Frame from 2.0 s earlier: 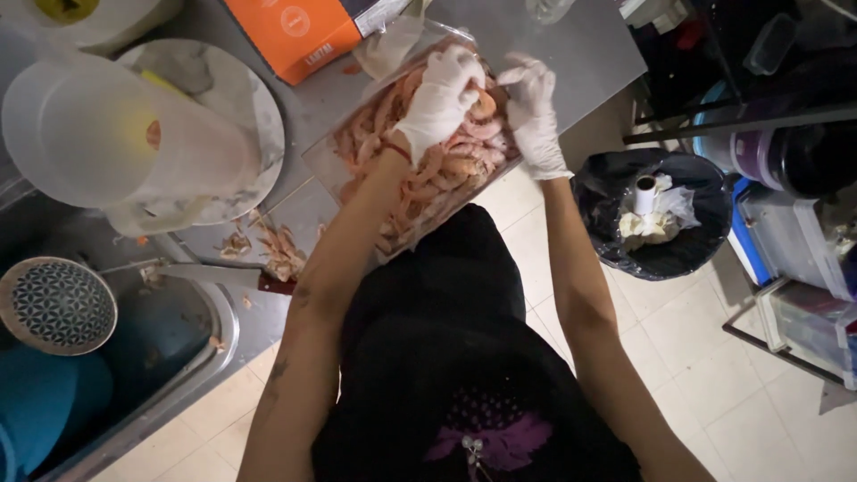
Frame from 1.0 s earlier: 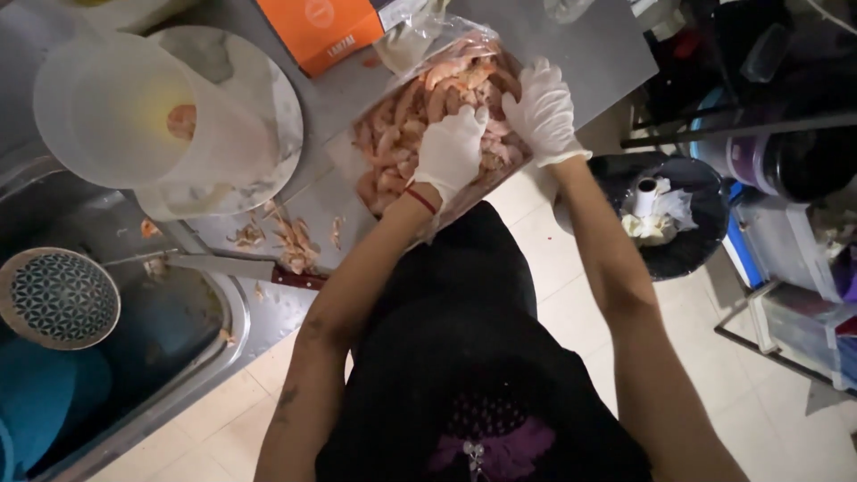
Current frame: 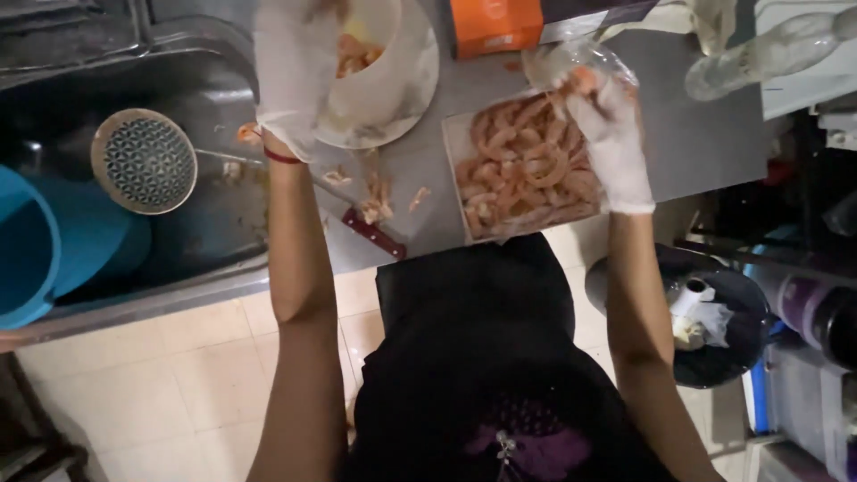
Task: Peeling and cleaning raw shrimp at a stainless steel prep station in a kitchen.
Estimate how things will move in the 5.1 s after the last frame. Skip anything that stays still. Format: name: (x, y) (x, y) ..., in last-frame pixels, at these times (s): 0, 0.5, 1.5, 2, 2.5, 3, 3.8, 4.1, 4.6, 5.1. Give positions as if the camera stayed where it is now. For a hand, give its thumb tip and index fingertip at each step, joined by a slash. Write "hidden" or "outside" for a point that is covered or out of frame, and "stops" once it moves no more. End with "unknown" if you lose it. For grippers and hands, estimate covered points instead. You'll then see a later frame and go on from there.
white cardboard tray of raw shrimp: (525, 163) (525, 163) (545, 155) (542, 157) (533, 163) (533, 160) (540, 162) (549, 158) (547, 154) (545, 161)
raw pink shrimp: (584, 80) outside hidden hidden hidden hidden hidden hidden hidden hidden
left hand: (317, 13)/(302, 13) outside (561, 148)/(565, 111) (567, 125)/(562, 113) (576, 140)/(572, 125) (575, 141)/(570, 127) (560, 136)/(555, 123) (556, 182)/(569, 141) (556, 180)/(575, 150) (557, 185)/(574, 157)
right hand: (566, 93)/(557, 86) (430, 10)/outside (623, 174)/(644, 150) (617, 163)/(639, 133) (611, 171)/(631, 127) (611, 168)/(629, 140) (626, 166)/(633, 143) (581, 208)/(595, 169) (570, 196)/(580, 166) (587, 195)/(582, 170)

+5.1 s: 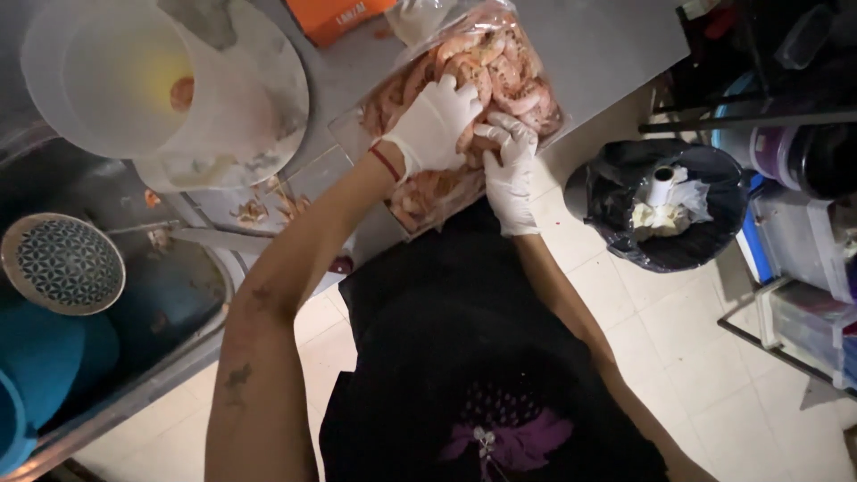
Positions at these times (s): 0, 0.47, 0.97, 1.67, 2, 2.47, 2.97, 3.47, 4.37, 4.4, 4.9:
white cardboard tray of raw shrimp: (455, 118) (454, 124) (451, 131) (446, 153) (443, 155) (447, 147) (437, 157) (448, 135) (442, 140) (443, 139) (447, 127)
raw pink shrimp: hidden hidden hidden hidden hidden hidden hidden hidden (394, 226) (394, 225) (356, 219)
left hand: (462, 151)/(468, 116) (461, 158)/(464, 117) (401, 217)/(395, 209) (407, 229)/(395, 215) (407, 229)/(396, 221) (408, 235)/(393, 218) (345, 187)/(322, 174) (364, 202)/(344, 173) (418, 240)/(365, 203) (419, 237)/(362, 200) (365, 225)/(345, 196)
right hand: (493, 152)/(479, 129) (488, 156)/(473, 131) (452, 221)/(456, 221) (438, 245)/(435, 238) (422, 241)/(418, 232) (400, 232)/(411, 232) (420, 216)/(412, 203) (375, 199)/(382, 190) (390, 168)/(387, 155) (393, 164)/(392, 154) (374, 159)/(365, 158)

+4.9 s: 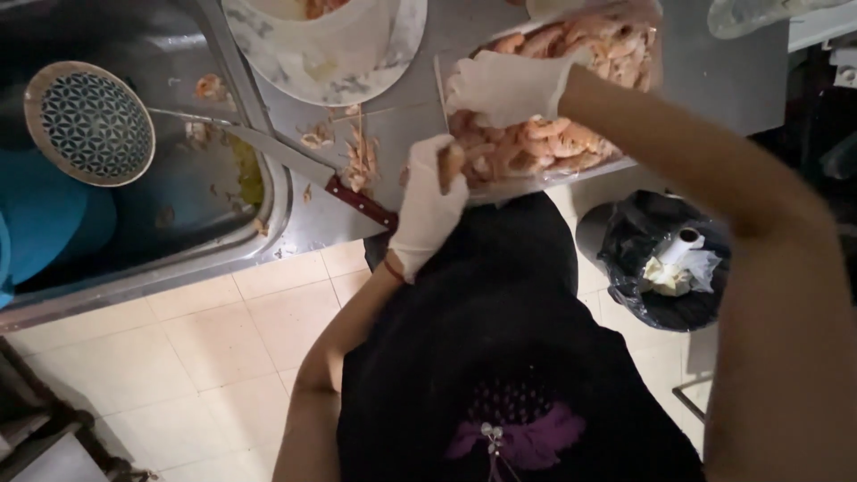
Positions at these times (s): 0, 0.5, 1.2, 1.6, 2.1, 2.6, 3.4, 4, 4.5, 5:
raw pink shrimp: (449, 166) (340, 6) hidden hidden hidden hidden hidden hidden hidden hidden
left hand: (454, 175)/(448, 138) outside (465, 84)/(455, 55) (477, 79)/(476, 80) (495, 57)/(502, 60) (500, 66)/(496, 64) (505, 102)/(486, 66) (474, 93)/(465, 77) (483, 101)/(471, 86) (367, 40)/(462, 46)
right hand: (474, 113)/(462, 110) (656, 93)/(640, 76) (657, 123)/(669, 89) (655, 134)/(661, 94) (661, 130)/(671, 100) (652, 142)/(663, 93) (635, 97)/(655, 68) (647, 78)/(650, 76) (647, 97)/(640, 45) (671, 34)/(668, 69)

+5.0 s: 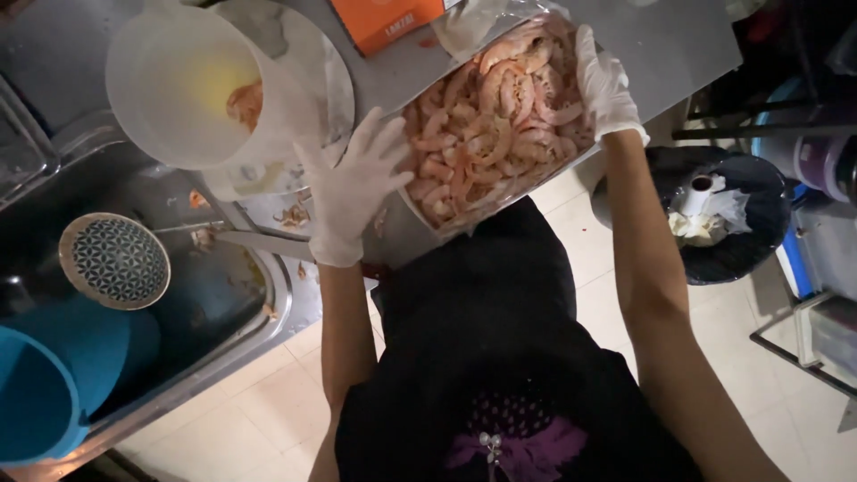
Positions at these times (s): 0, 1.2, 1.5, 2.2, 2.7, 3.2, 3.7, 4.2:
left hand: (295, 142)/(383, 114) (343, 227)/(384, 186) (385, 179)/(404, 154) (398, 167)/(406, 165) (393, 161)/(397, 161) (403, 156)/(395, 158) (343, 201)/(401, 185) (375, 212)/(480, 141)
right hand: (579, 30)/(598, 53) (543, 75)/(569, 46) (520, 53)/(536, 37) (534, 68)/(528, 47) (543, 63)/(536, 53) (552, 70)/(550, 64) (587, 63)/(594, 53) (555, 203)/(552, 177)

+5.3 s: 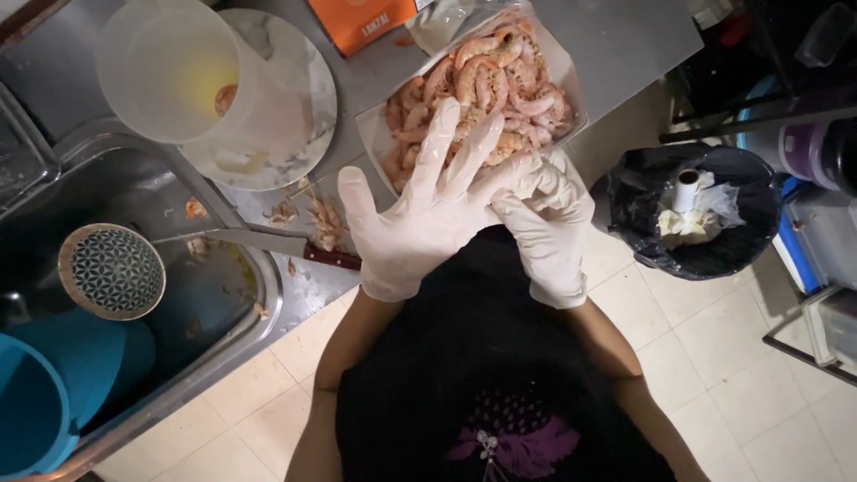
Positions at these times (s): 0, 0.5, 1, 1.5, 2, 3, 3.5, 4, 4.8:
white cardboard tray of raw shrimp: (475, 107) (475, 107) (475, 107) (473, 106) (472, 99) (471, 67) (464, 77) (468, 57) (454, 107)
raw pink shrimp: hidden hidden hidden hidden hidden (481, 11) (489, 14) (382, 32) (229, 96)
left hand: (348, 173)/(450, 107) (348, 147)/(360, 181) (399, 128)/(403, 128) (449, 70)/(453, 57) (439, 64)/(454, 28) (453, 49)/(461, 20) (473, 25)/(465, 22) (373, 45)/(364, 55) (291, 120)/(278, 119)
right hand: (492, 190)/(499, 187) (559, 136)/(573, 126) (575, 122)/(573, 108) (524, 61)/(524, 17) (528, 51)/(529, 10) (528, 32)/outside (553, 30)/outside (606, 26)/outside (483, 54)/(476, 42)

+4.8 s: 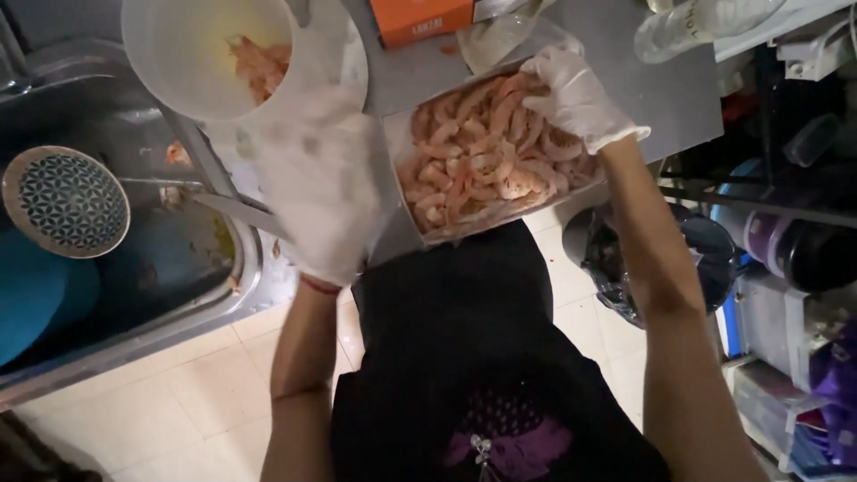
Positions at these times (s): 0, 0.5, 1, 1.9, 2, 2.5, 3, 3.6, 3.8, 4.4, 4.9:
knife with red wooden handle: (254, 217) (254, 217) (254, 217) (268, 222) (277, 224) (288, 226) (463, 252) (537, 264) (532, 260) (551, 249) (577, 257)
left hand: (338, 143)/(325, 141) (438, 154)/(436, 133) (458, 153)/(431, 151) (317, 223)/(285, 236) (312, 225)/(278, 236) (313, 248)/(285, 247) (377, 279)/(375, 283) (477, 185)/(489, 154) (459, 177)/(482, 156) (489, 190)/(500, 170) (499, 138)/(547, 130)
right hand: (527, 94)/(524, 80) (521, 97)/(525, 95) (532, 101)/(538, 102) (503, 115)/(492, 115) (469, 143)/(458, 145) (342, 293)/(334, 254) (465, 292)/(470, 252) (556, 308)/(562, 279) (543, 299)/(552, 275) (539, 288)/(553, 262) (576, 306)/(588, 281)

